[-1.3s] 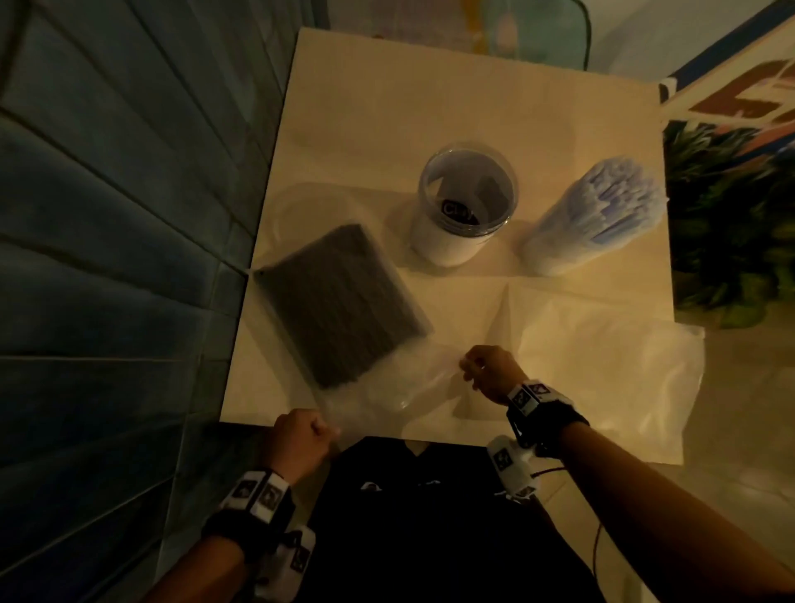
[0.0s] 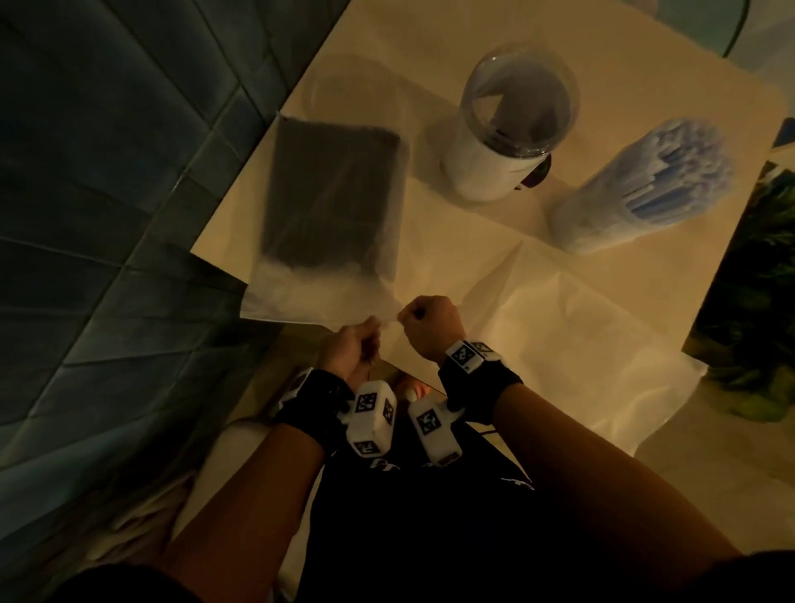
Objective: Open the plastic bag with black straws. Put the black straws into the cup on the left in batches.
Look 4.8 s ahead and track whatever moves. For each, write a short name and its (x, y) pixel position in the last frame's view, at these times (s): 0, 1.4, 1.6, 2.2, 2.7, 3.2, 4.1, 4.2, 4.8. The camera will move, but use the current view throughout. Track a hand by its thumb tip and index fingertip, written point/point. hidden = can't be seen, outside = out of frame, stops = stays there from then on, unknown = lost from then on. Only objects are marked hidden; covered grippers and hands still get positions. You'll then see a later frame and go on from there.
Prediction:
clear plastic bag of black straws: (329, 218) (371, 235) (371, 232) (365, 228) (360, 227) (361, 232) (360, 234) (361, 236) (373, 241)
left hand: (377, 323)/(379, 330) (415, 323)/(420, 314) (407, 264)/(424, 227) (350, 206)/(378, 165) (332, 165)/(311, 170) (305, 175)/(298, 186) (369, 264)/(381, 197) (368, 264)/(381, 197) (390, 266)/(403, 203)
right hand: (405, 313)/(401, 319) (438, 328)/(430, 343) (420, 314)/(419, 321) (457, 285)/(453, 270) (408, 246)/(421, 250) (439, 256)/(444, 264) (432, 249)/(438, 243) (446, 248)/(450, 251) (477, 251)/(472, 268)

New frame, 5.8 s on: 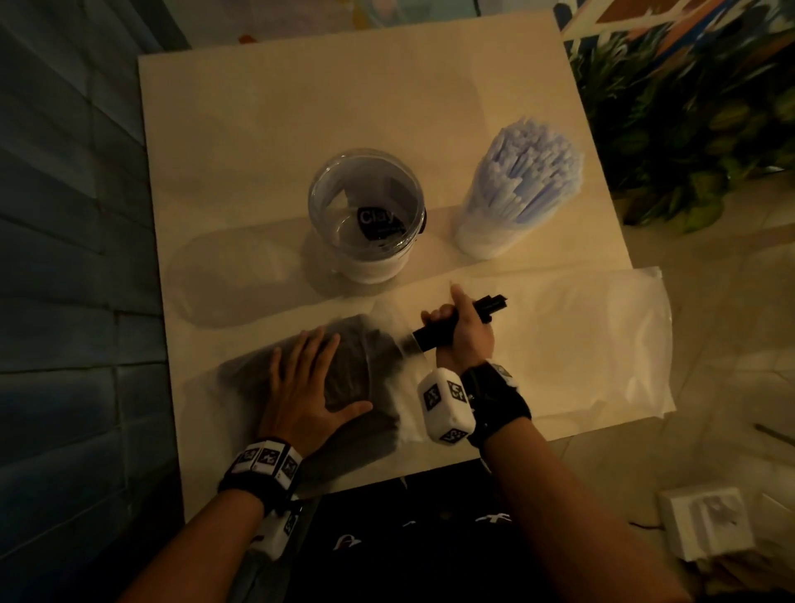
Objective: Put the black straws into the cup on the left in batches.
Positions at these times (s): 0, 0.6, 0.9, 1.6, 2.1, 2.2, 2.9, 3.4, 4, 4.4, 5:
clear plastic bag of black straws: (328, 398) (341, 398) (341, 398) (341, 398) (341, 398) (341, 398) (335, 393) (321, 401) (323, 401) (311, 404) (325, 402)
bundle of black straws: (445, 328) (539, 256) (435, 276) (422, 131) (390, 186) (373, 206) stops
bundle of black straws: hidden hidden hidden hidden hidden hidden hidden hidden (422, 345) (413, 338) (459, 310)
left hand: (369, 401)/(336, 337) (344, 330)/(323, 300) (327, 289)/(383, 297) (381, 259)/(368, 250) (385, 272)/(378, 277) (386, 273)/(376, 277) (357, 387)/(323, 316) (357, 427)/(314, 335) stops
right hand: (448, 289)/(452, 301) (553, 169)/(560, 221) (366, 227)/(395, 249) (381, 80)/(397, 97) (354, 124)/(377, 122) (361, 100)/(389, 90) (427, 346)/(424, 349) (390, 349)/(390, 347) (391, 344)/(393, 354) (384, 336)/(387, 344) (453, 262)/(466, 285)

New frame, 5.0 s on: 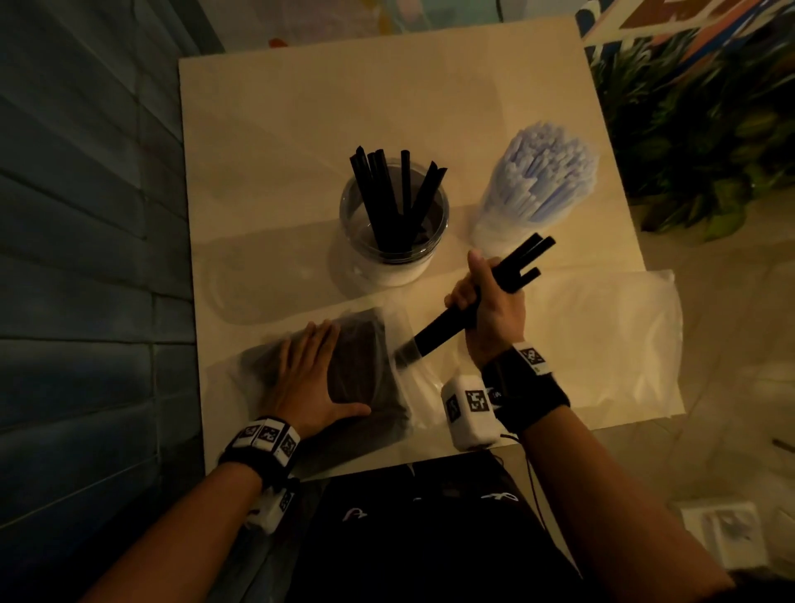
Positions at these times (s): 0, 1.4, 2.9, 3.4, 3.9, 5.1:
clear plastic bag of black straws: (342, 385) (350, 376) (333, 392) (329, 395) stops
left hand: (370, 407)/(334, 323) (389, 202)/(345, 151) (357, 411)/(325, 335) (353, 398)/(326, 334) (353, 398)/(325, 334) (357, 406)/(322, 336)
right hand: (468, 257)/(480, 278) (398, 225)/(435, 169) (398, 375)/(392, 366) (403, 374)/(392, 374) (383, 354)/(391, 333) (377, 341)/(379, 335)

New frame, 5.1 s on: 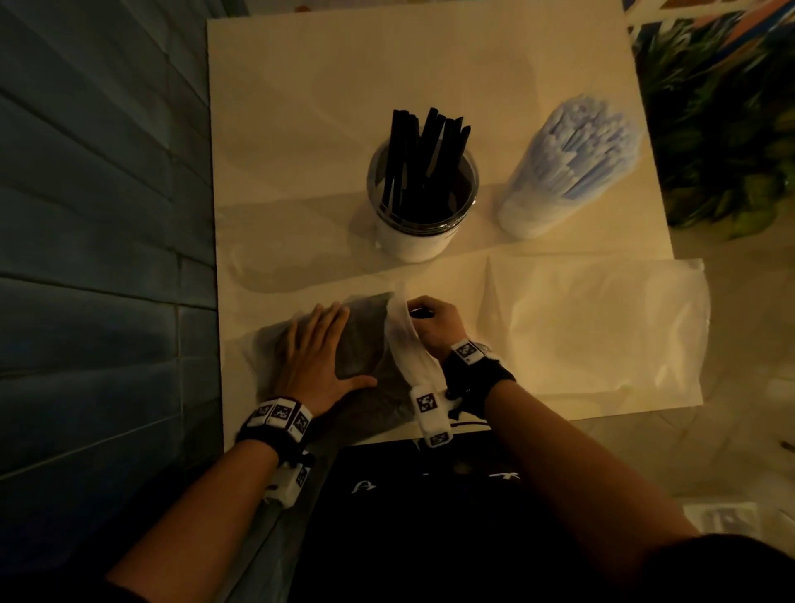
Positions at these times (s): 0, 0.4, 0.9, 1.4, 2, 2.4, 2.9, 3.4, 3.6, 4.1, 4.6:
bundle of black straws: (420, 312) (445, 306) (451, 304) (472, 296) (669, 122) (476, 115) hidden hidden hidden hidden hidden
right hand: (398, 316)/(400, 310) (457, 296)/(469, 292) (434, 291)/(433, 302) (478, 246)/(486, 270) (693, 3)/(676, 92) (438, 75)/(452, 100) (502, 76)/(516, 73) (436, 343)/(424, 346) (412, 358)/(410, 334) (408, 345)/(399, 335) (417, 348)/(411, 329)

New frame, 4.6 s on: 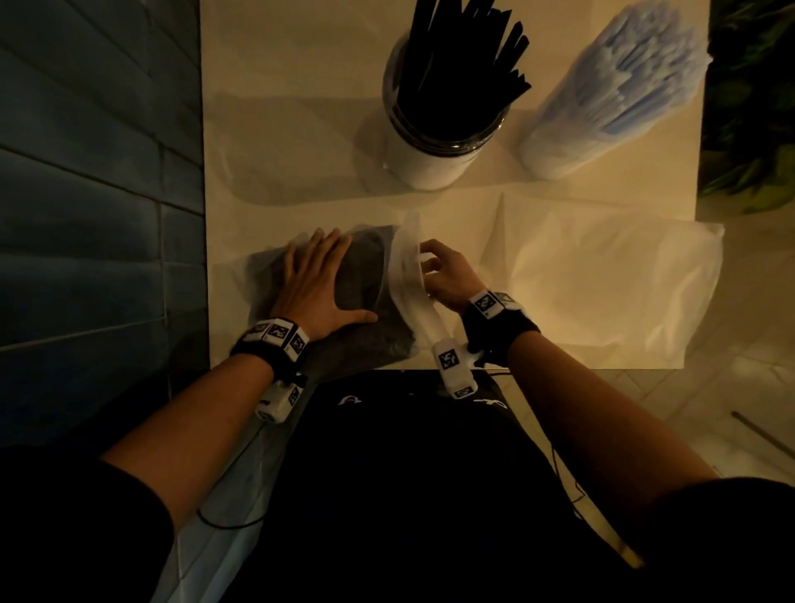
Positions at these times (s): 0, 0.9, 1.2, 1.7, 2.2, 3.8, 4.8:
clear plastic bag of black straws: (345, 301) (343, 300) (342, 302) (340, 304) (351, 300) (370, 267) (346, 303)
bundle of black straws: hidden (433, 267) (442, 257) (458, 254) (552, 210) (473, 16) hidden
left hand: (376, 315)/(346, 235) (375, 317)/(347, 236) (376, 317)/(347, 236) (375, 317)/(346, 238) (380, 314)/(347, 234) (455, 69)/(450, 14) (347, 336)/(325, 250)
right hand: (414, 281)/(411, 261) (430, 256)/(436, 257) (410, 254)/(405, 266) (451, 237)/(452, 251) (544, 174)/(537, 196) outside (414, 290)/(409, 277)

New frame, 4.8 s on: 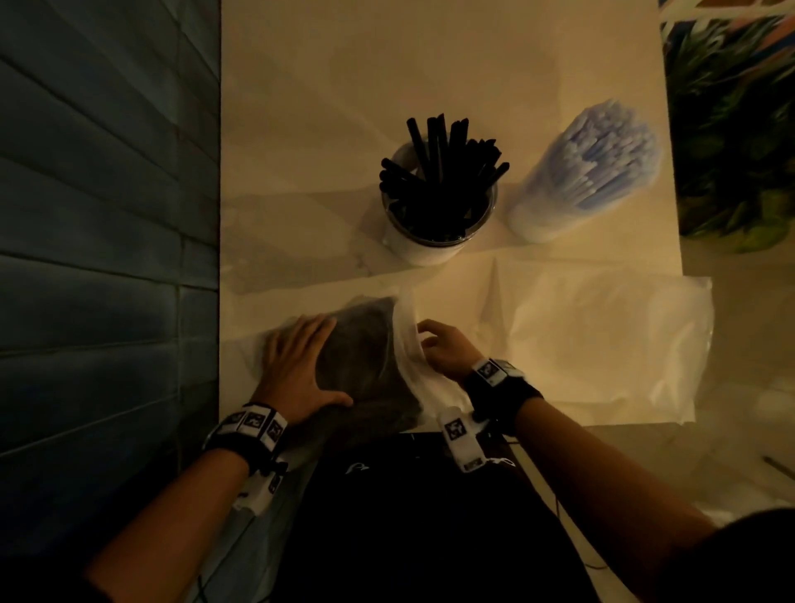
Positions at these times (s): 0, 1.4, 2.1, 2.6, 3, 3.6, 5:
clear plastic bag of black straws: (350, 373) (358, 364) (363, 365) (363, 362) (363, 362) (364, 364) (385, 356)
bundle of black straws: hidden hidden hidden (455, 317) (455, 308) (465, 289) (551, 108)
left hand: (353, 402)/(330, 319) (384, 364)/(355, 297) (388, 363)/(367, 294) (391, 365)/(368, 297) (391, 369)/(366, 297) (394, 368)/(364, 298) (385, 235)/(376, 255)
right hand: (416, 354)/(410, 341) (411, 331)/(407, 325) (426, 317)/(424, 328) (424, 313)/(421, 326) (420, 312)/(420, 319) (432, 284)/(434, 305) (489, 104)/(497, 109)

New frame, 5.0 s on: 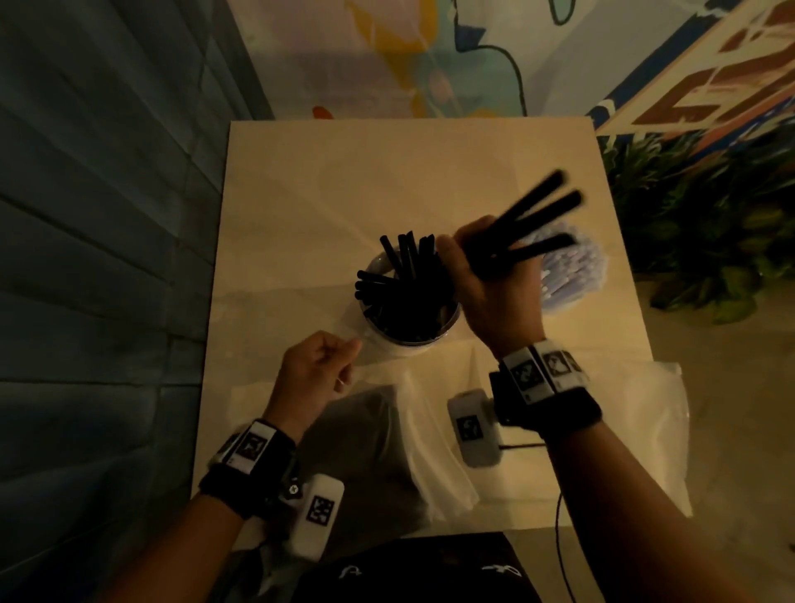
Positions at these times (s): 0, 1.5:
left hand: (360, 340)/(352, 357) (420, 265)/(394, 223)
right hand: (443, 238)/(450, 242) (403, 237)/(438, 198)

